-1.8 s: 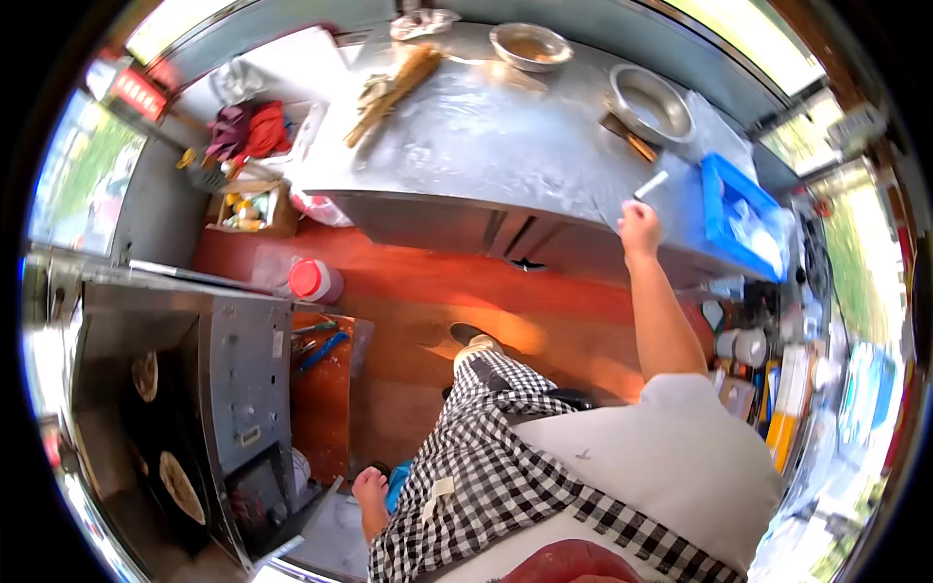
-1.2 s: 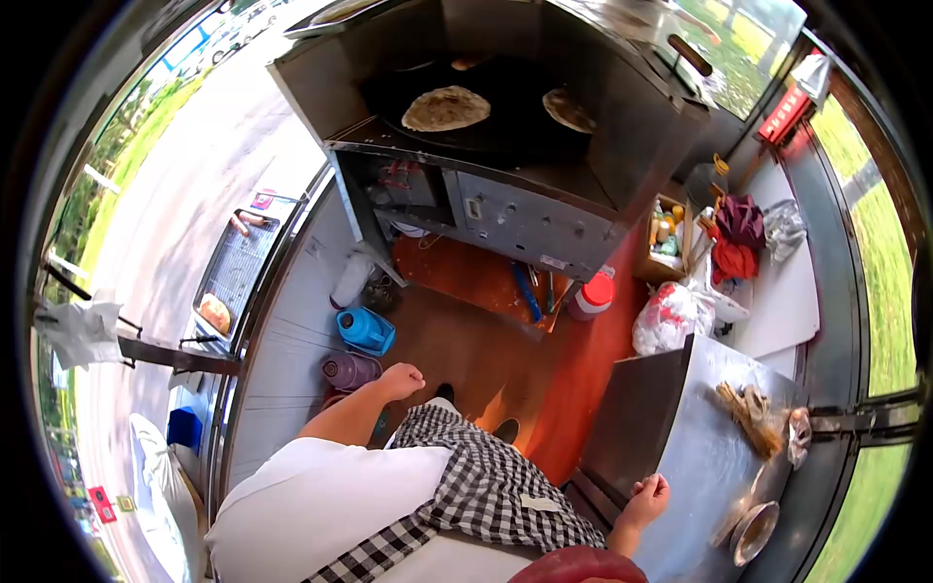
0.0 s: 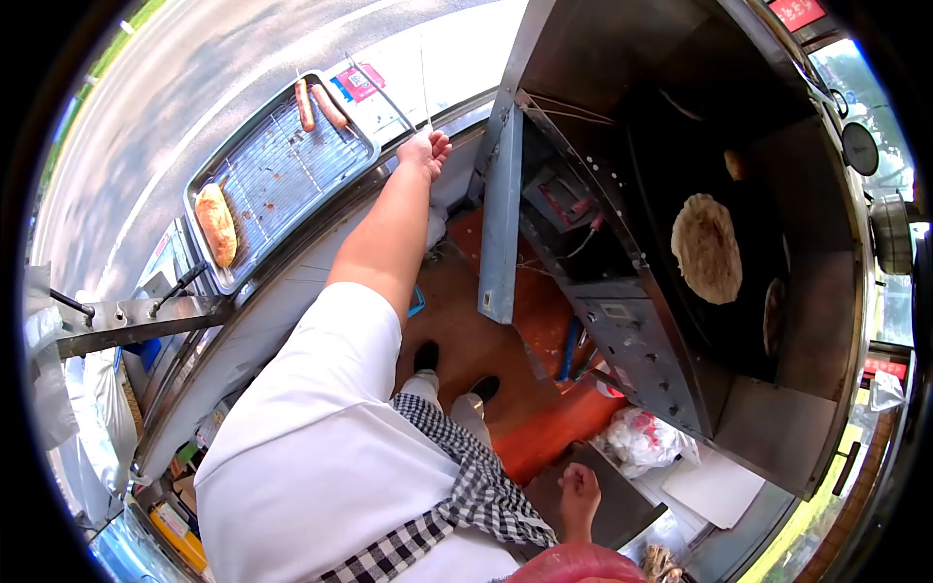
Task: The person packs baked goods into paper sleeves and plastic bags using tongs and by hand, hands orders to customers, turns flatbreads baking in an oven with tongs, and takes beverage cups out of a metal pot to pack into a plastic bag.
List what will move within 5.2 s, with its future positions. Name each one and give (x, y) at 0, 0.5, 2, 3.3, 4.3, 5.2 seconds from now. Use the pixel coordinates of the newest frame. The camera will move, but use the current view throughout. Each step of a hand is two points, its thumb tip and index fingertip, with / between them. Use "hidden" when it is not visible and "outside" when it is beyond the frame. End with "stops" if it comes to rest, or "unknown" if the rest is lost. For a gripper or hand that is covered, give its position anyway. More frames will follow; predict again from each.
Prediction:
metal tongs: (408, 102) (532, 222) (759, 235) (249, 266) (741, 316) (813, 371)
golden oblong bread roll: (733, 165) (733, 165) (740, 179) (283, 189) (236, 184) (236, 184)
round browned flatbread: (679, 105) (679, 105) (679, 105) (679, 105) (679, 105) (780, 208)
left hand: (427, 126)/(434, 131) (496, 340)/(505, 332) (407, 379)/(402, 370) (346, 413)/(342, 413) (363, 345)/(362, 349) (372, 348)/(369, 351)
right hand: (569, 471)/(571, 469) (621, 430)/(629, 413) (725, 230)/(714, 236) (312, 283)/(319, 300) (684, 355)/(663, 361) (736, 403)/(726, 392)

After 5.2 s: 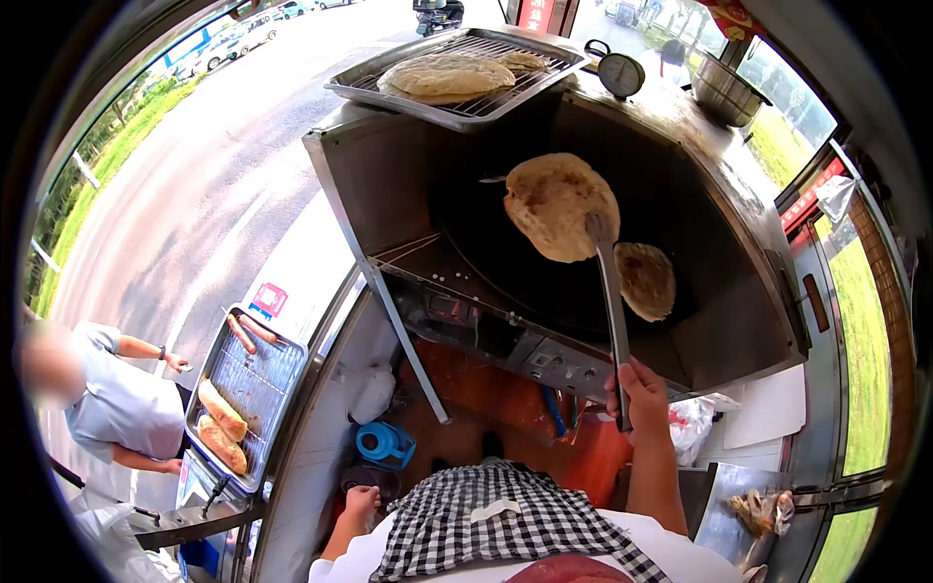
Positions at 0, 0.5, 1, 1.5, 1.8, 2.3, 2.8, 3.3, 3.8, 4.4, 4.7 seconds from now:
metal tongs: (612, 309) (575, 93) (586, 148) (427, 250) (376, 325) (303, 410) (262, 391) (273, 401) stops
round browned flatbread: (561, 207) (482, 33) (434, 80) (434, 80) (434, 80) hidden hidden hidden hidden hidden hidden
clear plastic bag: hidden hidden hidden hidden hidden hidden hidden hidden outside (289, 545) (309, 539)
left hand: (378, 487)/(378, 490) (372, 493)/(374, 497) (380, 520)/(383, 523) (244, 557)/(252, 558) (148, 582)/outside unknown
right hand: (623, 365)/(613, 363) (620, 150)/(630, 124) (641, 233)/(656, 189) (493, 365)/(490, 318) (430, 438)/(431, 385) (351, 487)/(348, 456) (284, 433)/(294, 406) (295, 432)/(309, 403) (318, 459)/(318, 446) (274, 527)/(276, 525) (299, 515)/(302, 518)

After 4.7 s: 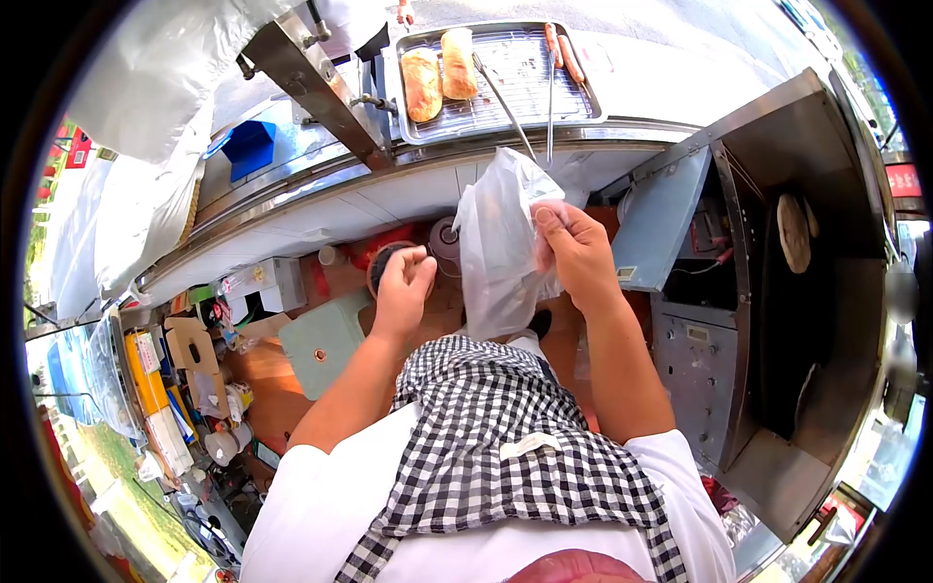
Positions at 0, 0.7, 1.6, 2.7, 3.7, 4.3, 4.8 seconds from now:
metal tongs: (529, 109) (529, 109) (529, 109) (529, 109) (529, 109) (529, 109) (578, 99)
clear plastic bag: (504, 240) (671, 302) (698, 265) (756, 266) (665, 271) (540, 278) (527, 276)
left hand: (430, 260)/(429, 253) (674, 230)/(660, 238) (681, 201)/(686, 220) (699, 202)/(695, 187) (629, 162)/(629, 191) (490, 205)/(493, 230) (479, 212)/(481, 235)
right hand: (542, 212)/(527, 217) (726, 307)/(708, 290) (723, 313)/(723, 315) (798, 318)/(792, 313) (763, 345)/(755, 343) (585, 181)/(611, 169) (581, 162)/(592, 159)

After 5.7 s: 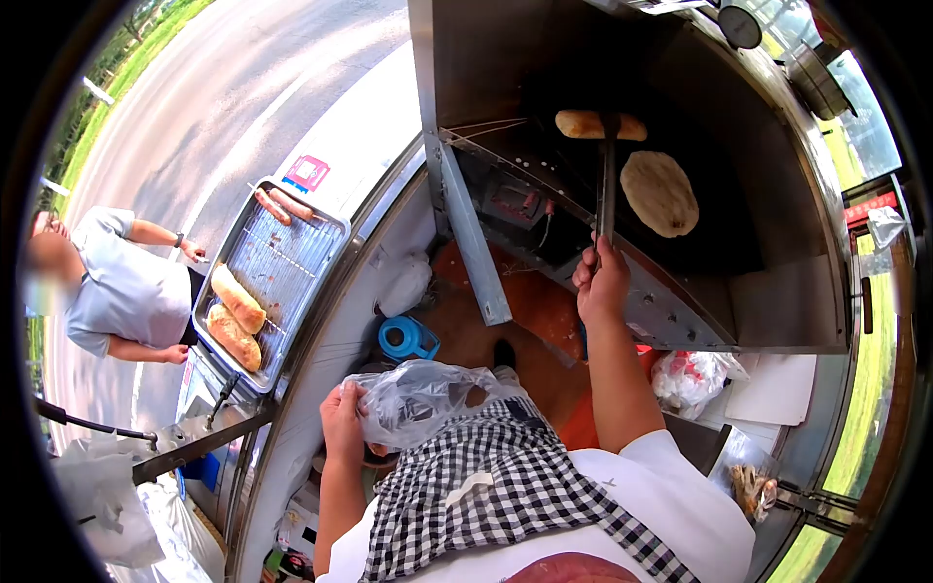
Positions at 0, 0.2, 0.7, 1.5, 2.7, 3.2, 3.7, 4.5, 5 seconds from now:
metal tongs: (606, 189) (565, 203) (304, 286) (288, 272) (266, 327) stops
clear plastic bag: (423, 401) (407, 407) (382, 443) (347, 426) (391, 393) (540, 323) (565, 329) (688, 38) (670, 26)
pale golden oblong bread roll: (601, 125) (556, 127) (260, 264) (252, 254) stops
left hand: (349, 382)/(364, 396) (342, 401)/(358, 412) (331, 447)/(346, 453) (292, 433)/(310, 438) (306, 402)/(322, 406) (351, 339)/(372, 339) (480, 138)/(499, 153) (681, 74)/(698, 89) (573, 25)/(603, 31)
right hand: (602, 237)/(594, 234) (580, 277)/(569, 268) (363, 301)/(370, 311) (334, 302)/(339, 287) (458, 345)/(459, 343) (660, 266)/(656, 277) (686, 447)/(630, 440) outside outside

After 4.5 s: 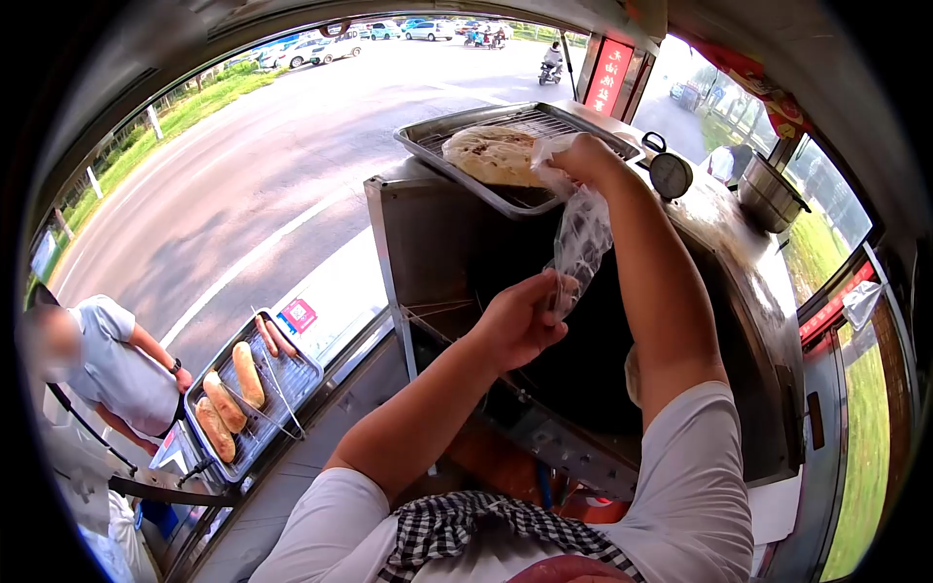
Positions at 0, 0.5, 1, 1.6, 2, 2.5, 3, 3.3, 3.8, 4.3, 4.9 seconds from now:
round browned flatbread: (499, 153) (524, 135) (373, 339) (282, 422) (285, 403) (272, 370) (248, 393) (253, 395) (244, 404) (213, 394) (218, 393)
clear plastic bag: (579, 226) (547, 228) (428, 361) (215, 363) (229, 402) (226, 397) (238, 382) (246, 388) (236, 394) (202, 382) (214, 390)
left hand: (550, 274)/(567, 285) (462, 244)/(481, 249) (285, 274)/(302, 267) (164, 356)/(170, 350) (177, 406)/(185, 401) (190, 403)/(196, 395) (212, 418)/(217, 411) (200, 415)/(210, 413) (171, 391)/(178, 385) (139, 369)/(138, 363) (194, 441)/(177, 430)
right hand: (545, 162)/(564, 167) (578, 138)/(571, 126) (473, 310)/(464, 300) (291, 386)/(279, 388) (283, 372)/(275, 368) (284, 356)/(276, 351) (248, 393)/(250, 394) (269, 383)/(285, 372) (260, 349)/(264, 357) (188, 304)/(190, 295) (243, 390)/(250, 369)

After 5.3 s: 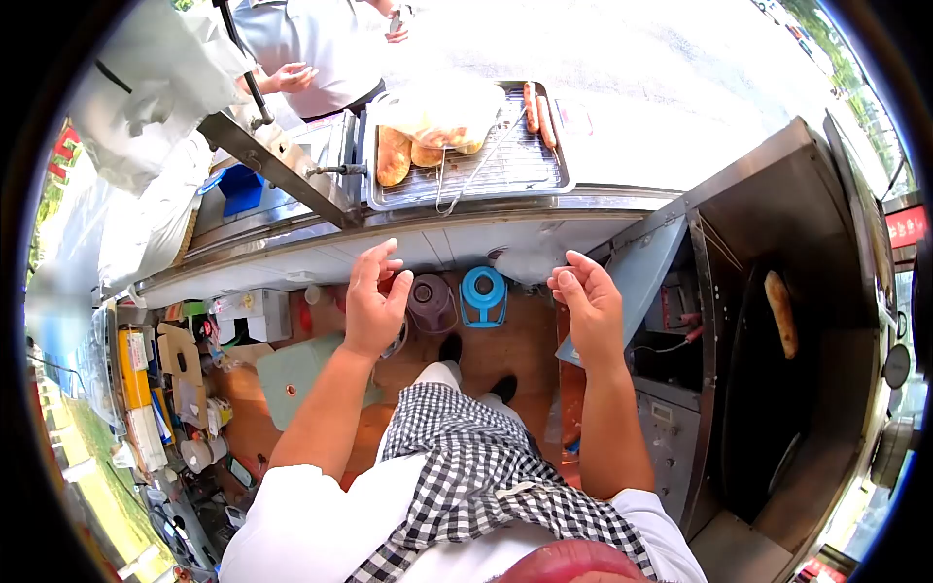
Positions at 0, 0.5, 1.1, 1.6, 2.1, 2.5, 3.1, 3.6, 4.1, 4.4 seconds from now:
long browned bread roll: (781, 313) (781, 313) (781, 313) (781, 313) (781, 313) (781, 313) (781, 313) (781, 313) (760, 359) (760, 359)
left hand: (406, 274)/(395, 243) (483, 342)/(494, 314) (580, 533)/(599, 527) outside/(605, 580) outside outside outside (657, 546)/(657, 541) (770, 436)/(787, 412) (771, 418)/(786, 386)
right hand: (564, 274)/(566, 256) (597, 461)/(606, 445) outside outside outside outside outside outside (611, 576)/(606, 574) (600, 580)/(596, 577)

